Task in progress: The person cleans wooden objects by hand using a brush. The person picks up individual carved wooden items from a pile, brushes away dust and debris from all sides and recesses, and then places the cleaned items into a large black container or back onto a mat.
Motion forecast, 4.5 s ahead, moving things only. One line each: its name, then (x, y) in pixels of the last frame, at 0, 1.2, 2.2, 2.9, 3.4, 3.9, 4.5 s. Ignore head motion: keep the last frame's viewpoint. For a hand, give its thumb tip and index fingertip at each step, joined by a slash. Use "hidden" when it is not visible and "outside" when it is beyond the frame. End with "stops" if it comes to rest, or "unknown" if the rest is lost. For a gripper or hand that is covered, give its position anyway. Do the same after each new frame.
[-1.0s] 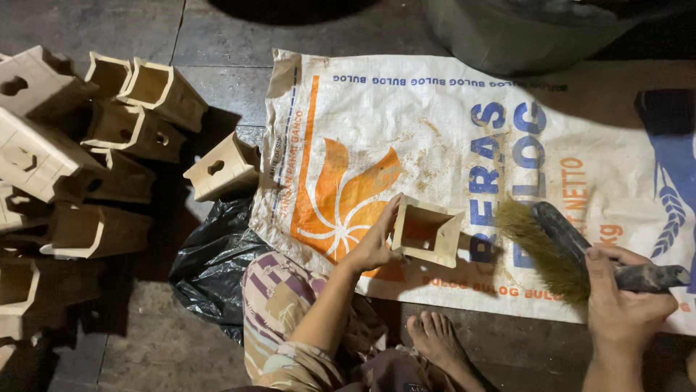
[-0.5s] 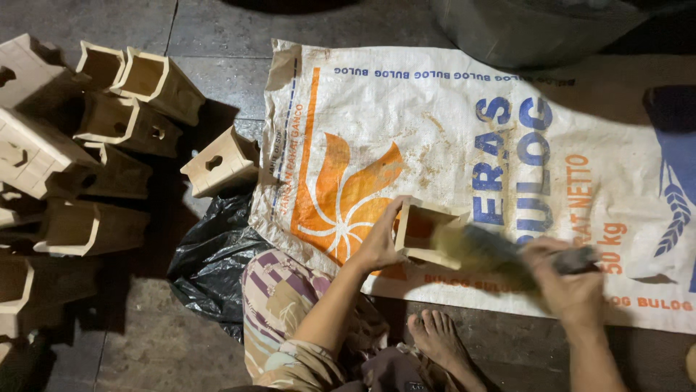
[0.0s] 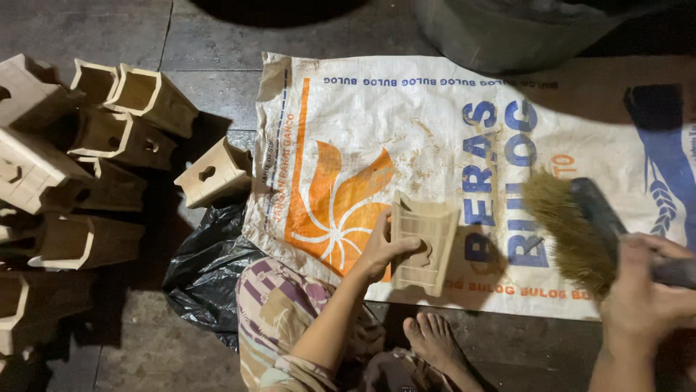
carved hollow wooden piece: (422, 245) (412, 213) (459, 224) (449, 211) (458, 217) (452, 216) (412, 205)
black-handled bristle brush: (593, 234) (559, 225) (467, 331) (467, 331) (467, 331) (467, 331) (460, 313)
left hand: (420, 244)/(406, 211) (408, 227)/(397, 208) (456, 254)/(433, 216) (441, 227)/(437, 214) (460, 247)/(422, 208) (455, 244)/(422, 216) (389, 212)/(409, 204)
right hand: (626, 234)/(629, 241) (578, 241)/(580, 246) (486, 248)/(493, 237) (501, 248)/(511, 238) (483, 238)/(490, 235) (497, 241)/(497, 246) (443, 370)/(431, 336)

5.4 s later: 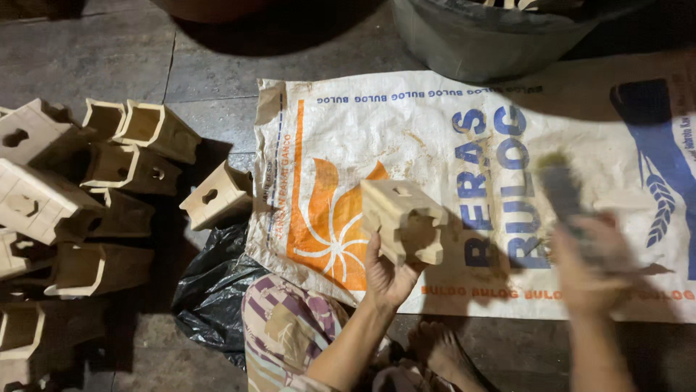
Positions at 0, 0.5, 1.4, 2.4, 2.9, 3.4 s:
carved hollow wooden piece: (402, 221) (408, 237) (427, 242) (369, 151) outside outside
black-handled bristle brush: (568, 207) (610, 223) (493, 250) hidden hidden (586, 302)
left hand: (380, 234)/(403, 212) (371, 236)/(405, 224) (425, 241)/(382, 208) (361, 143)/(370, 150) outside (507, 154)/(506, 138)
right hand: (550, 234)/(571, 231) (614, 249)/(652, 241) (486, 265)/(498, 244) unknown

